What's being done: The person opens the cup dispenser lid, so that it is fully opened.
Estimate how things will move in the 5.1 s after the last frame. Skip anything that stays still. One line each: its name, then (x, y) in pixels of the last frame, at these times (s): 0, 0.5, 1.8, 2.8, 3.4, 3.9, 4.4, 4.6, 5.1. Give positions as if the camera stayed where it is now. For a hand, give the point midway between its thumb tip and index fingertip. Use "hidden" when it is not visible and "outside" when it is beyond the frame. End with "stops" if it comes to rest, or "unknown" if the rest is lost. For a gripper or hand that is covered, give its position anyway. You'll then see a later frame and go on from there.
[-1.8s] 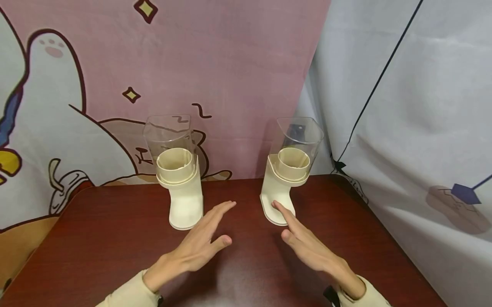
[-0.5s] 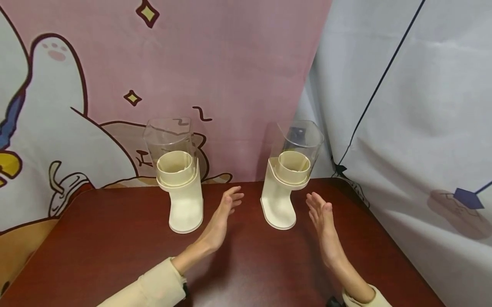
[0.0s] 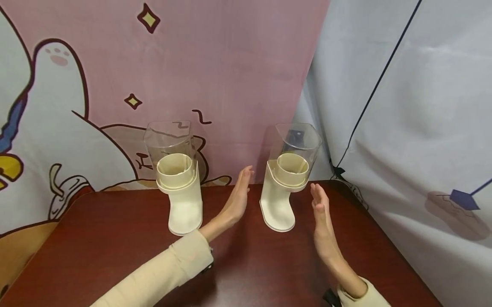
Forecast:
cream cup dispenser base: (281, 190) (281, 190) (285, 195) (288, 198) (286, 199) (284, 199) (284, 199) (283, 200) (279, 206)
clear plastic dispenser lid: (295, 151) (295, 151) (296, 158) (299, 161) (298, 163) (298, 162) (298, 163) (298, 163) (293, 170)
left hand: (256, 171) (273, 160) (273, 178) (276, 187) (279, 196) (281, 184) (281, 185) (281, 186) (276, 193)
right hand: (325, 193) (319, 195) (318, 192) (318, 198) (320, 194) (310, 177) (303, 177) (302, 179) (298, 186)

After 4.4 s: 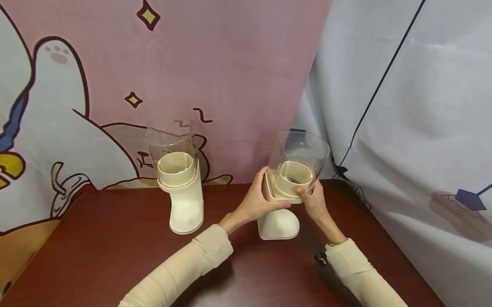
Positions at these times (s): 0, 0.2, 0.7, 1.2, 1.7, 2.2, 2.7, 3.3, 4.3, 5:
cream cup dispenser base: (285, 199) (284, 200) (281, 206) (275, 217) (268, 226) (264, 234) (259, 237) (257, 235) stops
clear plastic dispenser lid: (300, 162) (300, 162) (295, 169) (286, 177) (280, 186) (273, 193) (268, 196) stops
left hand: (283, 184) (282, 185) (277, 193) (269, 203) (262, 213) (255, 221) (250, 227) (252, 226) (246, 225) (246, 223)
right hand: (305, 177) (304, 178) (300, 186) (292, 196) (285, 206) (280, 214) (279, 215) (284, 191) stops

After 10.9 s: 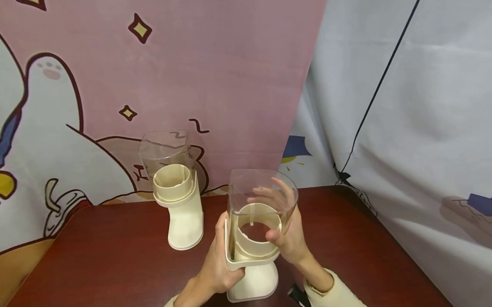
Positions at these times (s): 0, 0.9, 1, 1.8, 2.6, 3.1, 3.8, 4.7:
clear plastic dispenser lid: (262, 207) (263, 205) (264, 205) (267, 198) (323, 168) (327, 164) (336, 160) (334, 164)
right hand: (277, 204) (277, 206) (277, 207) (286, 191) (350, 169) (351, 162) (358, 158) (351, 158)

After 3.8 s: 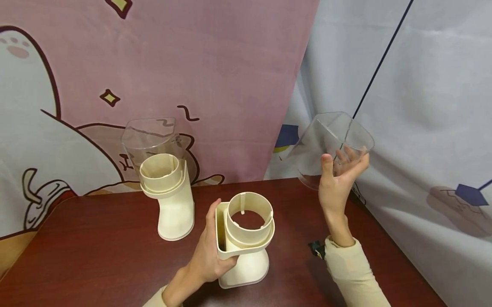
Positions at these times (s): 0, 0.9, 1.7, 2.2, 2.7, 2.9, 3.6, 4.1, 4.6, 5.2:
clear plastic dispenser lid: (330, 152) (326, 155) (323, 160) (319, 166) (312, 175) (310, 179) (308, 182) (306, 181) (303, 178) (303, 178)
right hand: (351, 149) (345, 149) (338, 153) (336, 157) (333, 165) (330, 168) (326, 173) (324, 177) (331, 170) (307, 163)

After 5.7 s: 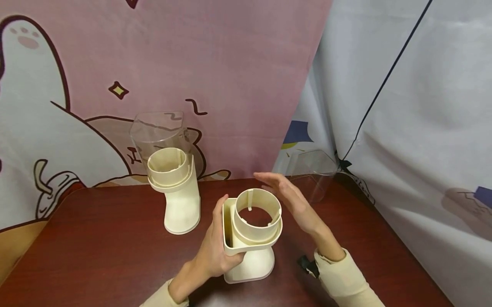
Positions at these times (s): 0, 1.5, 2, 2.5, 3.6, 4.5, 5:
cream cup dispenser base: (252, 235) (253, 237) (252, 237) (247, 239) (250, 245) (260, 228) (270, 211)
left hand: (241, 225) (236, 218) (236, 214) (241, 205) (238, 199) (263, 186) (273, 171)
right hand: (274, 180) (264, 192) (270, 194) (274, 205) (262, 195) (280, 183) (290, 170)

